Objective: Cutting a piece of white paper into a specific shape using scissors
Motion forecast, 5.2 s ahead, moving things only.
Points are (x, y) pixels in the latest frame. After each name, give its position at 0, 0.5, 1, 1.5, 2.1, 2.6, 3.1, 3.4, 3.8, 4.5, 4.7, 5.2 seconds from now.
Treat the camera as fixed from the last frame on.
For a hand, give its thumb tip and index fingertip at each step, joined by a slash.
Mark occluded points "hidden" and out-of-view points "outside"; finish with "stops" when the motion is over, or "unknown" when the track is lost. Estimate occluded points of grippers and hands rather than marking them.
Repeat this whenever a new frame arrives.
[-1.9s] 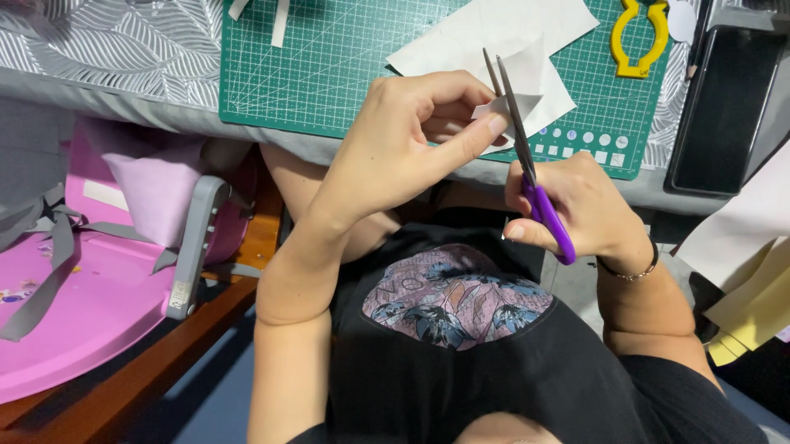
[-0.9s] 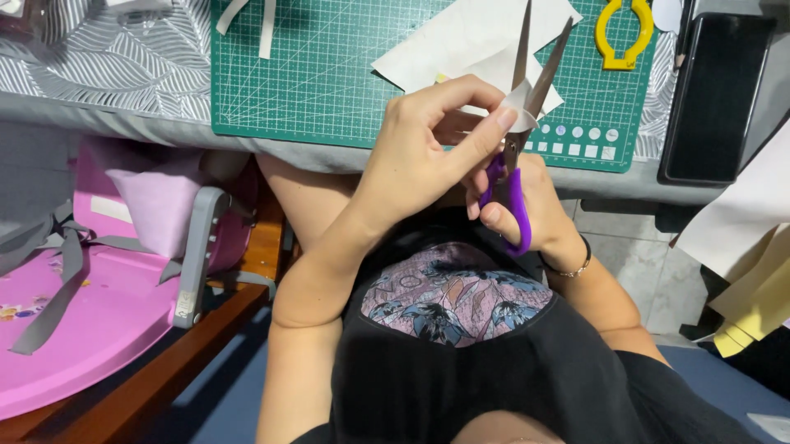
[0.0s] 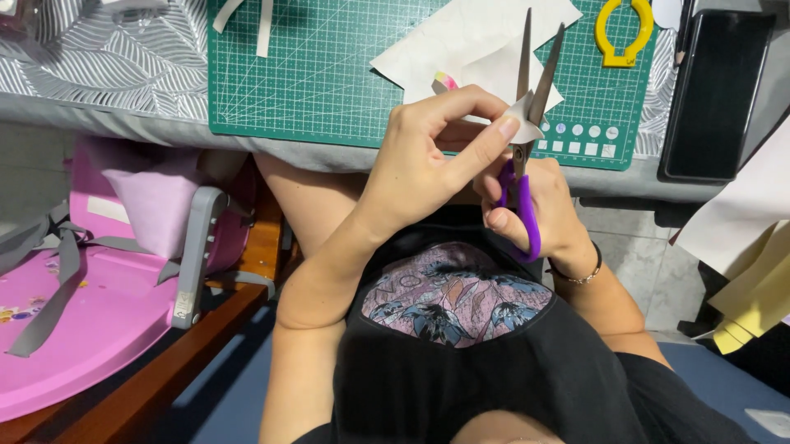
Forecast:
purple-handled scissors: (520, 160) (534, 166) (641, 138) (624, 95) (559, 65) (539, 68) (547, 78) (620, 180) (616, 183) (609, 83) (625, 63) (635, 63)
small white paper cutout: (523, 122) (529, 131) (519, 126) (505, 131) (462, 106) (454, 88) outside hidden hidden hidden hidden hidden
white paper sheet with jagged edge: (496, 76) (496, 76) (496, 76) (496, 76) (496, 76) (496, 76) (496, 76) (496, 76) (496, 76) (524, 38) (514, 52) (519, 76)
left hand: (513, 126)/(507, 142) (519, 131)/(511, 145) (510, 129)/(501, 138) (500, 154)/(501, 135) (450, 113)/(459, 98) (442, 93)/(449, 86) outside outside (500, 21)/(462, 39) (492, 58)/(504, 62) (489, 68)/(481, 94) (481, 101)/(496, 74)
right hand: (492, 215)/(499, 210) (503, 218)/(517, 215) (561, 166)/(580, 179) (527, 129)/(576, 134) (506, 108)/(537, 87) (515, 112)/(536, 100) (524, 134)/(538, 111) (603, 224)/(608, 214) (595, 227)/(602, 206) (557, 125)/(559, 116) (541, 93)/(575, 98) (547, 88)/(586, 93)

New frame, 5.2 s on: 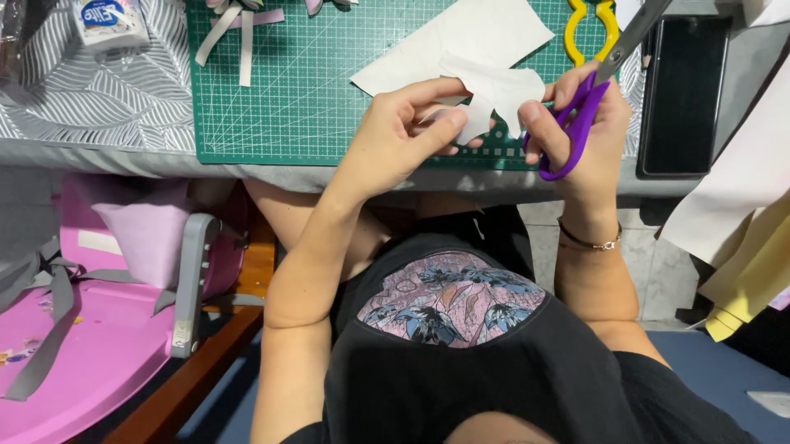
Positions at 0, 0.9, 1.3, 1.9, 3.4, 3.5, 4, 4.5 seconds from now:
purple-handled scissors: (605, 72) (514, 222) (490, 203) (475, 182) (506, 95) (495, 94) (522, 85) (479, 181)
white paper sheet with jagged edge: (494, 96) (471, 115) (463, 115) (455, 118) (412, 92) stops
small white paper cutout: hidden hidden hidden hidden (410, 139) (417, 141) (458, 105) (450, 100)
left hand: (462, 117)/(475, 89) (455, 131)/(456, 101) (451, 140)/(452, 93) (448, 144)/(438, 69) (430, 153)/(414, 55) (435, 157)/(424, 60) (449, 128)/(432, 136) (446, 122)/(418, 144)
right hand: (524, 100)/(562, 102) (516, 278)/(521, 267) (480, 253)/(494, 248) (461, 234)/(478, 229) (454, 140)/(458, 138) (442, 142)/(447, 140) (459, 124)/(475, 120) (455, 243)/(458, 212)

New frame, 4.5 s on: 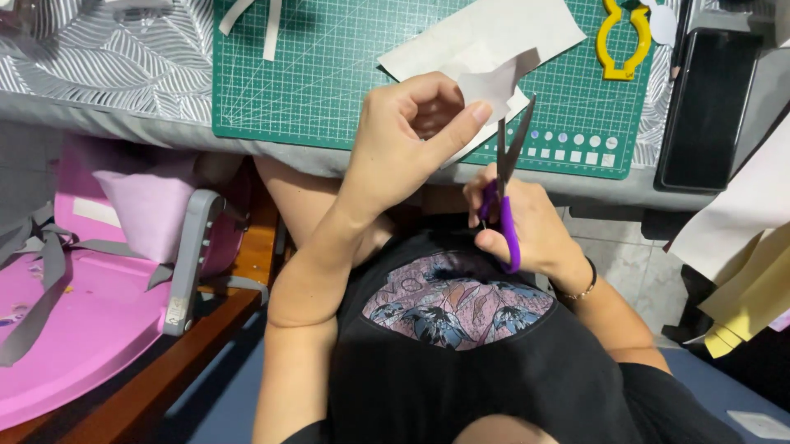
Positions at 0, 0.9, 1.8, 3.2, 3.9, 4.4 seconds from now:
purple-handled scissors: (504, 176) (503, 161) (504, 168) (517, 169) (523, 163) (526, 165)
small white paper cutout: (491, 89) (498, 106) (497, 110) (503, 129) (515, 134) (511, 137)
left hand: (485, 111)/(453, 132) (495, 128)/(468, 153) (496, 109)/(492, 112) (498, 134)/(491, 136) (508, 129)/(500, 136) (500, 130)/(500, 138)
right hand: (477, 237)/(477, 208) (470, 227)/(475, 217) (471, 231)/(484, 212) (482, 231)/(494, 215) (499, 233)/(493, 213) (505, 236)/(511, 214)

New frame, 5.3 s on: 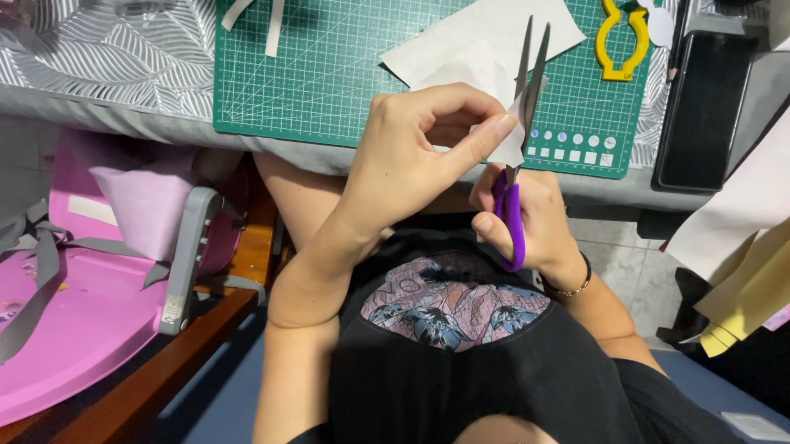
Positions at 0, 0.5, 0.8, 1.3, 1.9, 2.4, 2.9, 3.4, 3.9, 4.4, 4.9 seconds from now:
purple-handled scissors: (513, 166) (525, 161) (530, 150) (537, 152) (534, 150) (530, 152) (533, 151) (531, 149) (533, 157) (537, 163) (532, 156)
small white paper cutout: (511, 136) (491, 109) (492, 100) (503, 91) (499, 92) (499, 94) (513, 89) (508, 94) (503, 104) (503, 108) (526, 114)
left hand: (507, 122)/(501, 133) (498, 115)/(492, 107) (505, 119)/(470, 69) (502, 115)/(495, 80) (505, 116)/(495, 134) (503, 118)/(499, 128) (512, 115)/(511, 121) (507, 115)/(509, 123) (507, 126)/(487, 147) (508, 133)/(488, 153) (519, 113)/(515, 122)
right hand: (476, 215)/(490, 216) (493, 220)/(507, 204) (502, 218)/(507, 196) (516, 218)/(519, 202) (517, 224)/(514, 195) (511, 223)/(514, 200) (514, 222)/(513, 198) (512, 221)/(515, 198) (513, 226)/(533, 207) (518, 227)/(541, 212) (511, 221)/(515, 205)

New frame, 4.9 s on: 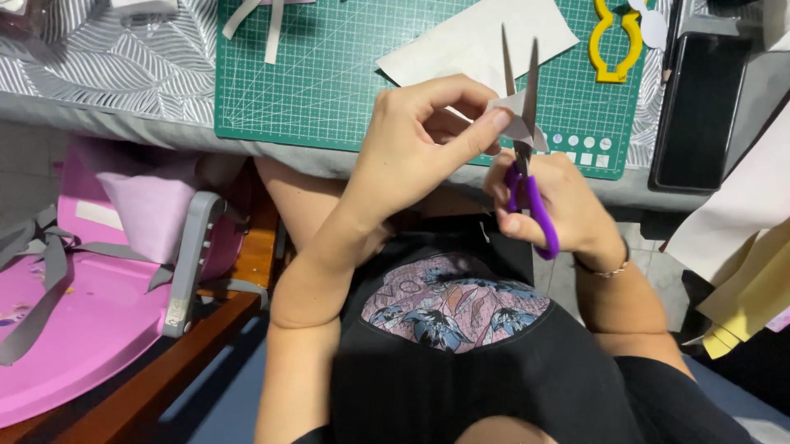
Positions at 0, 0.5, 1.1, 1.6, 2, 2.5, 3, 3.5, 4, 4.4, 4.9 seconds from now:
purple-handled scissors: (522, 158) (512, 159) (518, 165) (535, 171) (600, 133) (576, 125) (594, 119) (603, 104) (499, 172) (505, 167) (509, 171)
small white paper cutout: (512, 117) (511, 124) (516, 132) (520, 139) (465, 116) (450, 112) (478, 142) (498, 119) (494, 103) (500, 109) (504, 111)
thin pink and white paper scrap: (539, 139) (550, 141) (547, 133) (474, 201) (430, 242) stops
left hand: (505, 116)/(502, 125) (507, 132)/(504, 140) (505, 136)/(506, 143) (510, 142)/(504, 154) (460, 123)/(456, 134) (455, 122)/(444, 126) (477, 155)/(468, 153) (490, 128)/(487, 131) (486, 116)/(479, 119) (492, 119)/(483, 125) (496, 121)/(486, 127)
right hand: (501, 222)/(508, 207) (482, 223)/(477, 205) (489, 220)/(496, 215) (497, 218)/(510, 224) (544, 153)/(564, 173) (520, 164)/(545, 172) (509, 147)/(546, 151) (510, 127)/(559, 136) (475, 236)/(475, 205) (479, 233)/(483, 201) (481, 236)/(489, 205)

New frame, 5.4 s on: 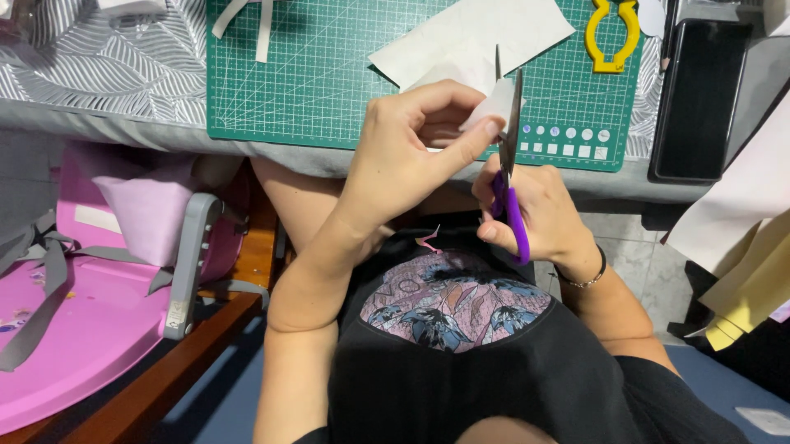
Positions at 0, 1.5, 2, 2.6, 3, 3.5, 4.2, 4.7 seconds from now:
purple-handled scissors: (507, 166) (514, 155) (519, 163) (532, 171) (535, 170) (527, 167) (518, 169) (606, 102)
small white paper cutout: (496, 106) (512, 114) (503, 120) (501, 131) (504, 131) (524, 136) (518, 146) (452, 129)
left hand: (497, 126)/(494, 123) (510, 126)/(506, 133) (503, 130)/(505, 133) (506, 141)/(505, 142) (511, 139)/(510, 138) (516, 132)/(517, 139) (515, 134)/(509, 147) (451, 124)/(447, 130)
right hand: (478, 228)/(491, 209) (488, 226)/(479, 201) (491, 227)/(505, 209) (510, 235)/(530, 212) (514, 229)/(538, 211) (491, 224)/(507, 207) (477, 214)/(498, 212) (535, 135)/(550, 137)

